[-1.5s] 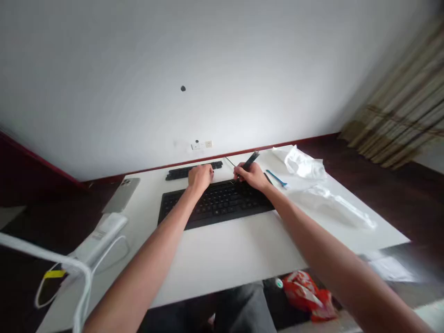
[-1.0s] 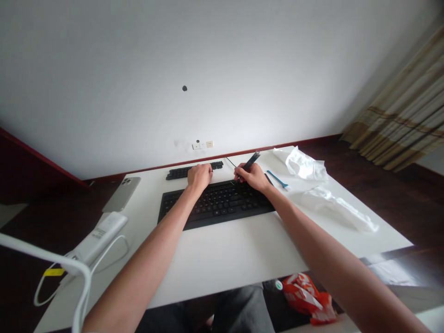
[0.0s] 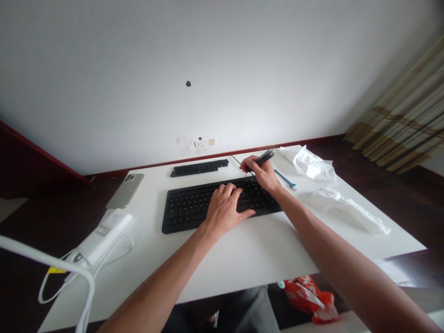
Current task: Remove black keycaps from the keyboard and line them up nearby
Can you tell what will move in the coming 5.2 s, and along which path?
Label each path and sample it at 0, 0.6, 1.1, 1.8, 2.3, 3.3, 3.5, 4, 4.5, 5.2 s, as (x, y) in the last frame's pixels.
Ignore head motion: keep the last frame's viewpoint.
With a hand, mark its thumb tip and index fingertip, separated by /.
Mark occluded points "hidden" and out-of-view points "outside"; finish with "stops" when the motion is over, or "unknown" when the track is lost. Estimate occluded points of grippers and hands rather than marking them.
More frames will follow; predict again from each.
black keycap puller: (261, 160) (256, 162) (266, 176) (260, 179) (262, 175) (261, 191) (259, 187) (255, 174) (256, 178) (258, 180)
left hand: (253, 211)/(243, 190) (257, 212)/(246, 193) (256, 206)/(242, 196) (254, 207)/(242, 198) (250, 209)/(242, 198) (244, 205)/(244, 196) (244, 204)/(244, 193) (244, 204)/(244, 195) (250, 198)/(246, 195) (250, 195)/(244, 192)
right hand: (246, 159)/(244, 166) (244, 160)/(251, 167) (255, 167)/(264, 181) (248, 169)/(259, 184) (253, 161)/(261, 179) (247, 185)/(256, 199) (245, 178)/(249, 187) (243, 161)/(257, 176) (245, 166)/(257, 181) (244, 187)/(256, 199)

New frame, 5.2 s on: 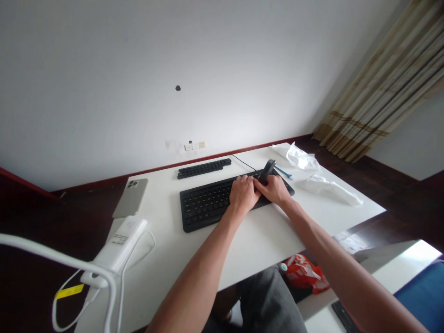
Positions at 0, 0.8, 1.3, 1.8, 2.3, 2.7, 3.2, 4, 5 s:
black keycap puller: (265, 173) (265, 174) (267, 174) (278, 170) (282, 169) (282, 170) (277, 171) stops
black keycap: hidden hidden hidden hidden (251, 187) (240, 173) (228, 172) (230, 168) hidden
left hand: (259, 187)/(253, 186) (258, 189)/(257, 176) (259, 189)/(257, 175) (260, 189)/(258, 175) (255, 189)/(252, 187) (239, 175)/(241, 174) (225, 174)/(227, 172) (228, 169)/(229, 171) (248, 180)/(246, 176)
right hand: (253, 180)/(265, 189) (254, 178)/(262, 188) (255, 178)/(261, 188) (262, 173)/(267, 183) (265, 171)/(271, 182) (265, 171)/(272, 182) (261, 173)/(268, 184) stops

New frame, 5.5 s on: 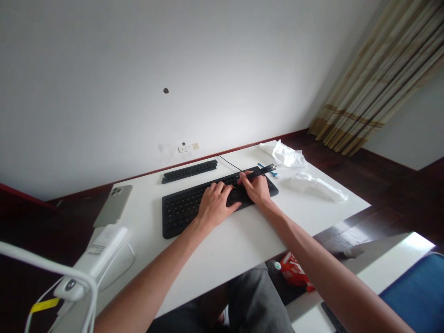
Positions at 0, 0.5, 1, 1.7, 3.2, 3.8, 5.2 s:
black keycap puller: (256, 174) (255, 174) (254, 174) (258, 180) (201, 179) (198, 181) (196, 178)
left hand: (239, 203)/(233, 188) (239, 203)/(233, 192) (239, 203)/(233, 194) (170, 209)/(172, 206) (165, 206)/(165, 216) (166, 206)/(165, 216) (161, 205)/(169, 213)
right hand: (241, 173)/(241, 184) (240, 175)/(241, 186) (239, 175)/(243, 186) (239, 177)/(243, 185) (194, 180)/(194, 177) (192, 182)/(189, 179) (190, 172)/(192, 181)

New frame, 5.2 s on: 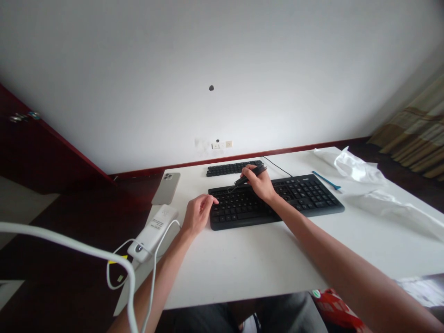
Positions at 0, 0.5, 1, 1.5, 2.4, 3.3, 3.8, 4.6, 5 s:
black keycap puller: (249, 176) (242, 186) (240, 191) (238, 190) (222, 195) (220, 192) (229, 184) (236, 180) (238, 181)
left hand: (213, 197)/(218, 206) (218, 200)/(221, 211) (218, 200)/(221, 212) (218, 202)/(222, 206) (213, 205)/(221, 208) (213, 210)/(219, 209) (217, 212)/(223, 209) (216, 199)/(215, 203) (211, 198)/(211, 193)
right hand: (244, 169)/(243, 179) (230, 187)/(233, 195) (229, 193)/(233, 200) (225, 192)/(229, 202) (223, 212)/(225, 211) (224, 210)/(226, 209) (222, 205)/(224, 204) (227, 184)/(227, 189) (229, 185)/(228, 186)

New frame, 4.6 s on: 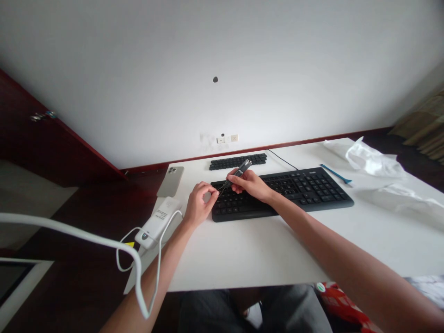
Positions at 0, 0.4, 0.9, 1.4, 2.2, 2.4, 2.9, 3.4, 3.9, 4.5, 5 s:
black keycap puller: (237, 173) (240, 173) (242, 176) (236, 180) (245, 168) (244, 170) (239, 176) (238, 178) (236, 182) (239, 183) (235, 199)
left hand: (217, 192)/(217, 196) (212, 191)/(213, 186) (220, 195)/(217, 183) (221, 194)/(224, 187) (222, 199)/(225, 203) (224, 201)/(227, 203) (221, 199)/(227, 204) (219, 197)/(223, 203) (217, 197)/(222, 205) stops
right hand: (228, 176)/(229, 181) (230, 177)/(229, 178) (233, 185)/(228, 182) (227, 189)/(225, 186) (235, 173)/(234, 169) (233, 175)/(234, 175) (232, 186)/(234, 185) (230, 188)/(232, 188) (230, 193)/(229, 192) (230, 196)/(229, 193) (230, 209)/(223, 206)

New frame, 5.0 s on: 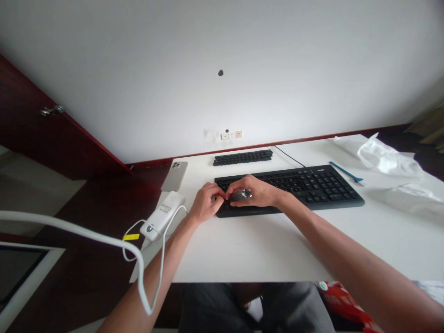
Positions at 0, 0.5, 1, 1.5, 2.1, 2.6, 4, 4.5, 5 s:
black keycap puller: (239, 195) (230, 188) (230, 181) (235, 179) (233, 176) (233, 174) (250, 163) (251, 162) (243, 182)
left hand: (220, 196)/(225, 201) (220, 196)/(225, 201) (228, 202)/(225, 200) (228, 200)/(230, 193) (235, 202)/(239, 188) (235, 202)/(236, 196) (225, 199)/(227, 198) (225, 193)/(225, 191) (218, 182)/(217, 178)
right hand: (233, 205)/(227, 202) (228, 203)/(228, 200) (226, 199)/(226, 195) (225, 192)/(227, 196) (224, 189)/(230, 197) (223, 187)/(231, 197) (238, 172)/(243, 181) (239, 172)/(244, 181) (243, 182)/(234, 186)

